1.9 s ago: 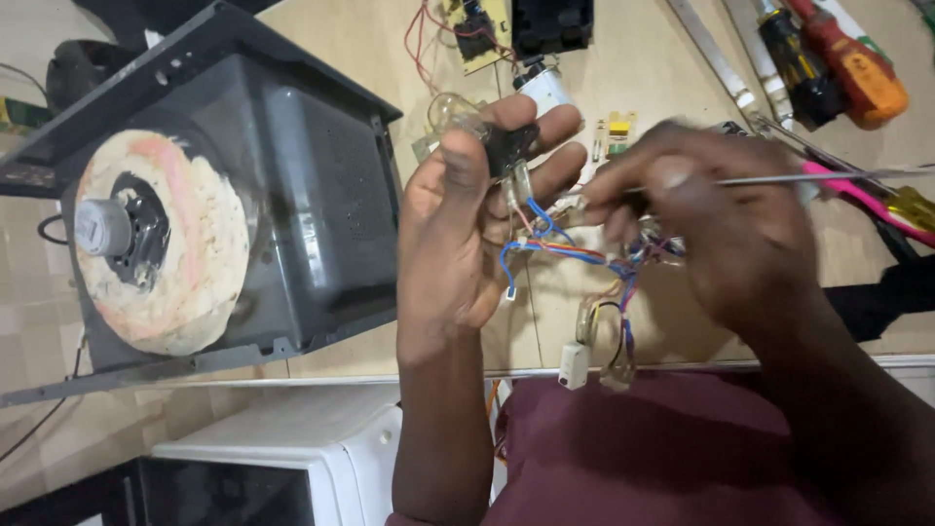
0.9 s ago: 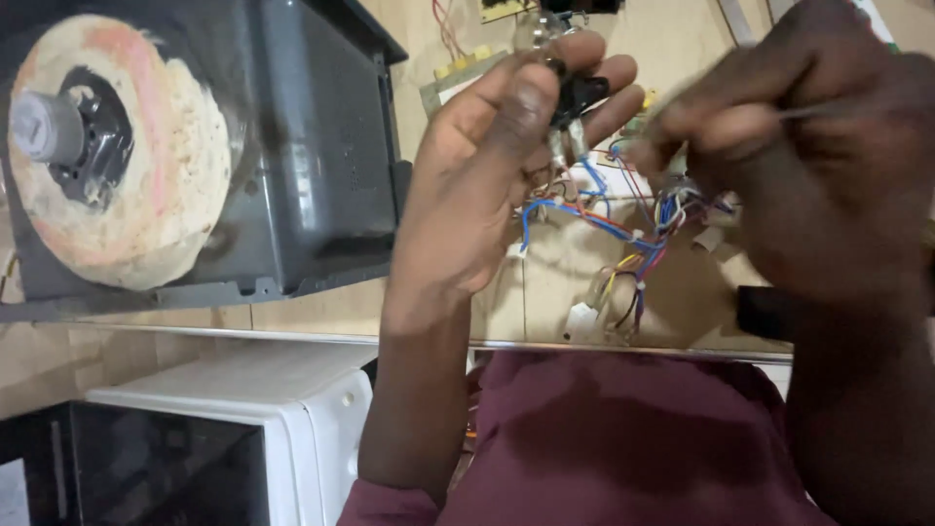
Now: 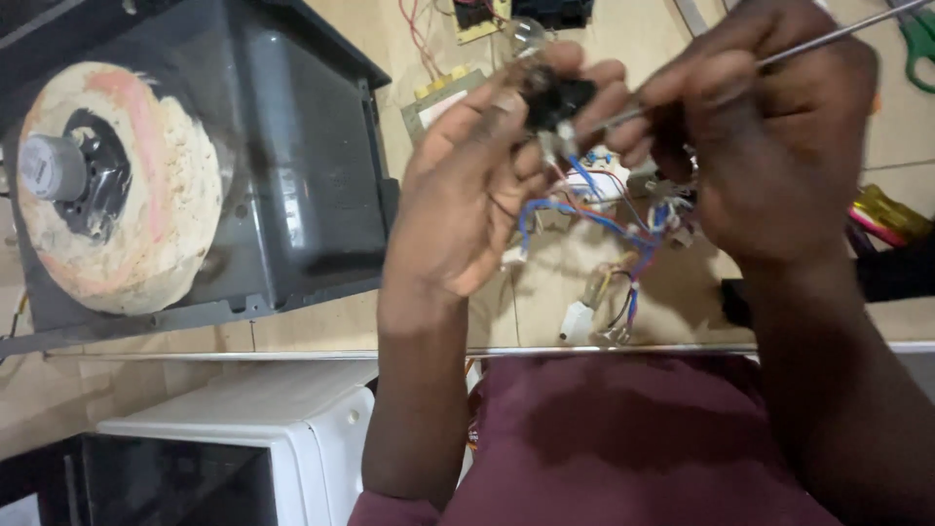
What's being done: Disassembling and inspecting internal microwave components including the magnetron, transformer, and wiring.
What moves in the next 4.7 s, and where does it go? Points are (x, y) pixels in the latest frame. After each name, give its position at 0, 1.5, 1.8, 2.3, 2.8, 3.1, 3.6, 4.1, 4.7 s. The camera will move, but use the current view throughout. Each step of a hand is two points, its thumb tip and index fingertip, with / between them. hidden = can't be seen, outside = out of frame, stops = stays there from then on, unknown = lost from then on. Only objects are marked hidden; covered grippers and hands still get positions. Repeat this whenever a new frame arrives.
wiring harness with bulb and white connectors: (599, 212) (574, 185) (590, 187) (625, 183) (686, 180) (783, 135) (720, 174) (689, 158) (623, 158)
long thin metal needle: (774, 58) (789, 50) (767, 42) (826, 20) (791, 179) (893, 100) (836, 192) (813, 180) (786, 168)
left hand: (521, 98)/(573, 63) (491, 87)/(518, 49) (523, 85)/(538, 25) (566, 61)/(603, 7) (710, 51)/outside (776, 79)/outside (608, 201)/(686, 100) (596, 152)/(701, 98) (601, 138)/(632, 144)
right hand: (705, 58)/(651, 90) (712, 36)/(637, 99) (707, 34)/(640, 82) (754, 16)/(706, 55) (832, 76)/(795, 103) (833, 81)/(793, 116) (796, 136)/(781, 189) (743, 214)/(746, 237) (679, 238)/(701, 183)

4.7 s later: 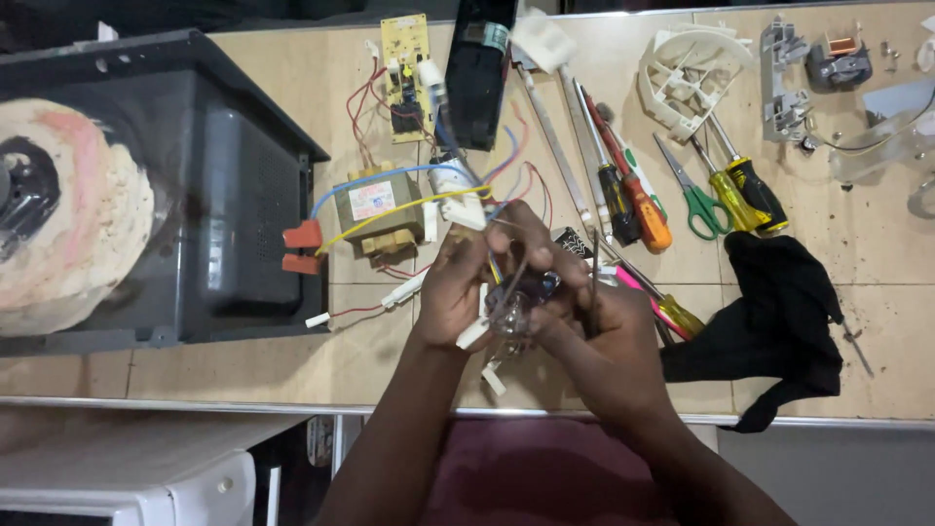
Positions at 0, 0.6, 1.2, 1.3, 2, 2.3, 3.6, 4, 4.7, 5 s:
wiring harness with bulb and white connectors: (494, 256) (546, 251) (618, 263) (619, 266) (615, 275) (614, 271) (621, 306) (606, 321) (591, 287) (600, 290)
long thin metal needle: (595, 278) (702, 300) (650, 341) (643, 346) (605, 377) hidden hidden hidden hidden hidden
black cloth: (774, 321) (774, 321) (774, 321) (774, 321) (774, 321) (763, 333) (843, 306) (869, 313) stops
left hand: (477, 240)/(499, 247) (535, 240)/(543, 272) (600, 256)/(594, 222) (602, 255)/(587, 208) (599, 249)/(585, 217) (596, 247)/(592, 223) (600, 284)/(600, 276) (600, 297)/(591, 281) (556, 265)/(560, 245) (540, 283)/(555, 234)
right hand: (529, 318)/(546, 280) (717, 263)/(688, 246) (633, 216)/(664, 252) (632, 221)/(634, 240) (619, 378)/(632, 374) (596, 391)/(597, 375) (687, 267)/(704, 272) (664, 280)/(667, 275) (813, 315)/(826, 306) (604, 397)/(607, 307)

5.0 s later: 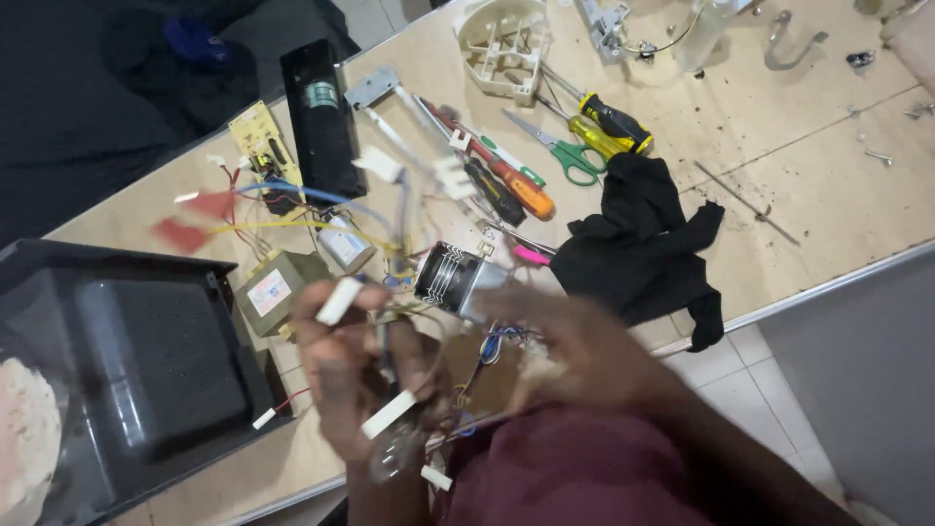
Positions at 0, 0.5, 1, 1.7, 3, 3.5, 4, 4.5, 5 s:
wiring harness with bulb and white connectors: (402, 321) (424, 310) (472, 268) (466, 230) (480, 262) (401, 257) (389, 241) (445, 255) (466, 275)
long thin metal needle: hidden (506, 382) (571, 234) hidden (564, 229) (601, 265) (611, 268) (624, 272) (560, 219)
left hand: (331, 345)/(332, 293) (344, 307)/(290, 244) (320, 320)/(440, 244) (324, 169)/(364, 84) (315, 267)/(398, 167) (261, 242)/(300, 199) (256, 242)/(303, 194) (409, 280)/(378, 195) (470, 268)/(439, 202)
right hand: (508, 392)/(484, 306) (461, 380)/(448, 349) (478, 278)/(442, 247) (533, 295)/(488, 262) (516, 255)/(504, 274) (544, 354)/(516, 293) (477, 335)/(448, 326) (521, 252)/(522, 220) (476, 255)/(517, 269)

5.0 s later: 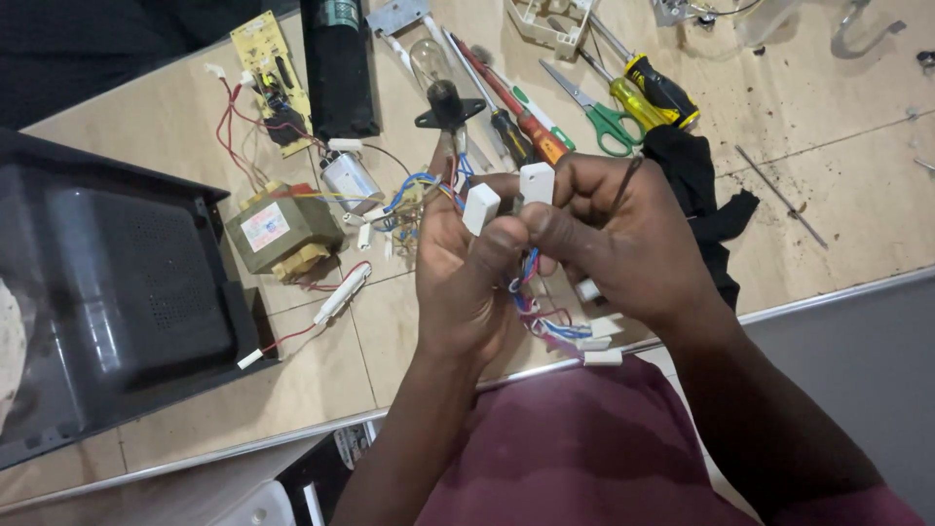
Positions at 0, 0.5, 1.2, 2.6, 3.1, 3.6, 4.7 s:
wiring harness with bulb and white connectors: (504, 234) (497, 228) (487, 233) (515, 230) (493, 216) (485, 210) (449, 254)
long thin metal needle: (625, 183) (631, 236) (640, 324) (623, 228) (682, 297) hidden (674, 385)
left hand: (516, 225)/(478, 148) (514, 214)/(498, 137) (517, 216)/(489, 144) (487, 224)/(506, 155) (565, 248)/(473, 142) (521, 215)/(460, 137) (550, 252)/(538, 241)
right hand: (522, 212)/(563, 234) (563, 190)/(574, 155) (544, 231)/(547, 184) (518, 243)/(513, 191) (592, 236)/(595, 212) (591, 228)/(603, 185) (627, 237)/(602, 243)

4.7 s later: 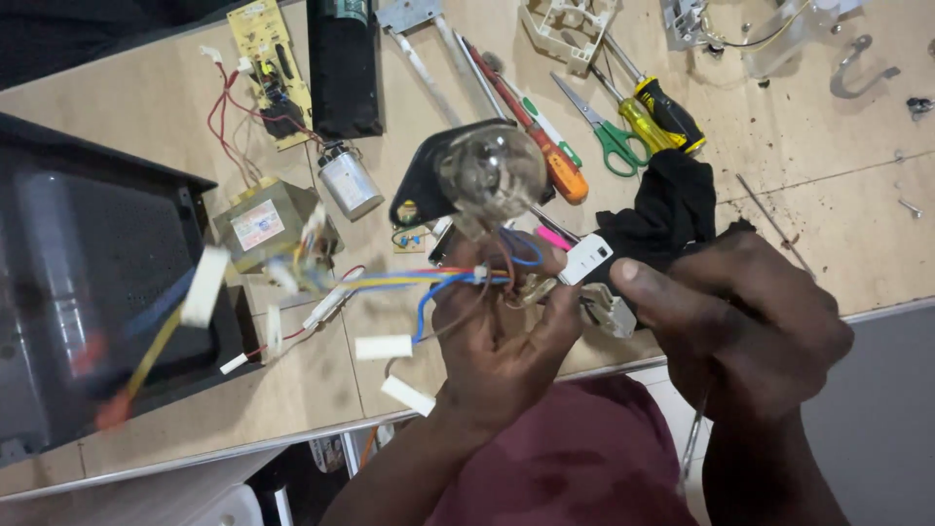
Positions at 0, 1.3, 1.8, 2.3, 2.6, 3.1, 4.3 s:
wiring harness with bulb and white connectors: (460, 275) (363, 280) (349, 284) (383, 304) (372, 308) (372, 282) (435, 254)
long thin metal needle: (695, 431) (600, 223) stops
screwdriver with translucent yellow handle: (638, 120) (633, 115) (713, 168) (770, 244) (756, 241) (791, 231) (669, 215)
left hand: (566, 281)/(553, 267) (442, 267)/(336, 206) (460, 261)/(431, 236) (506, 271)/(467, 231) (504, 277)/(450, 238) (457, 262)/(427, 231) (412, 252)/(389, 191)
right hand: (648, 273)/(623, 277) (642, 140)/(655, 119) (711, 188)/(739, 157) (895, 255)/(865, 222) (880, 246)/(847, 214) (894, 249)/(879, 218) (735, 282)/(731, 244)

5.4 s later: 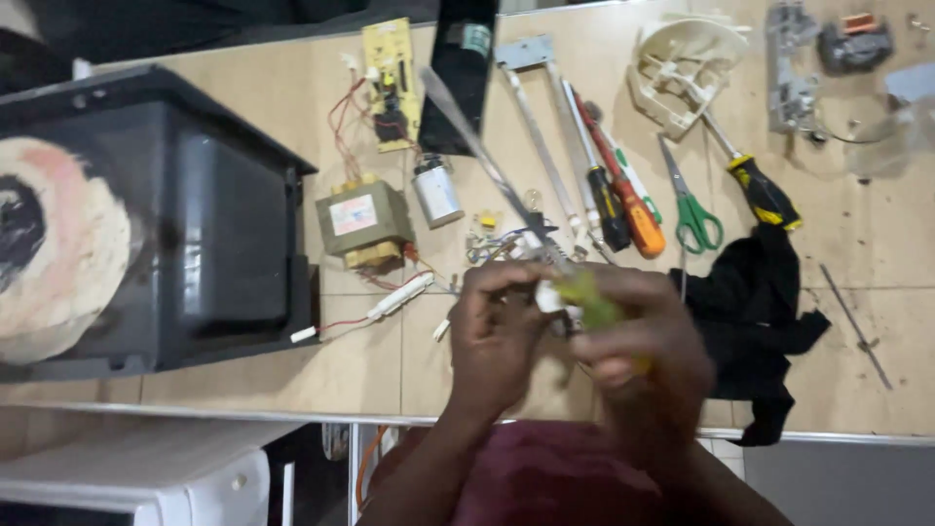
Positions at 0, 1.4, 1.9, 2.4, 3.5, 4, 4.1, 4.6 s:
wiring harness with bulb and white connectors: (511, 263) (520, 308) (509, 314) (473, 285) (438, 276) (443, 233) (444, 227) (406, 241)
screwdriver with translucent yellow handle: (555, 263) (580, 307) (579, 317) (603, 375) (563, 306) (676, 308) (705, 318) (701, 319)
left hand: (538, 304)/(528, 276) (470, 277)/(463, 256) (462, 286)/(453, 261) (401, 246)/(398, 227) (424, 227)/(427, 224) (396, 178)/(407, 182) (394, 179)/(409, 185) (332, 191)/(338, 192)
right hand: (614, 367)/(578, 347) (604, 314)/(587, 305) (611, 327)/(602, 309) (559, 373)/(554, 344) (515, 315)/(528, 232) (647, 310)/(689, 288) (690, 322)/(725, 305) (671, 310)/(701, 277)

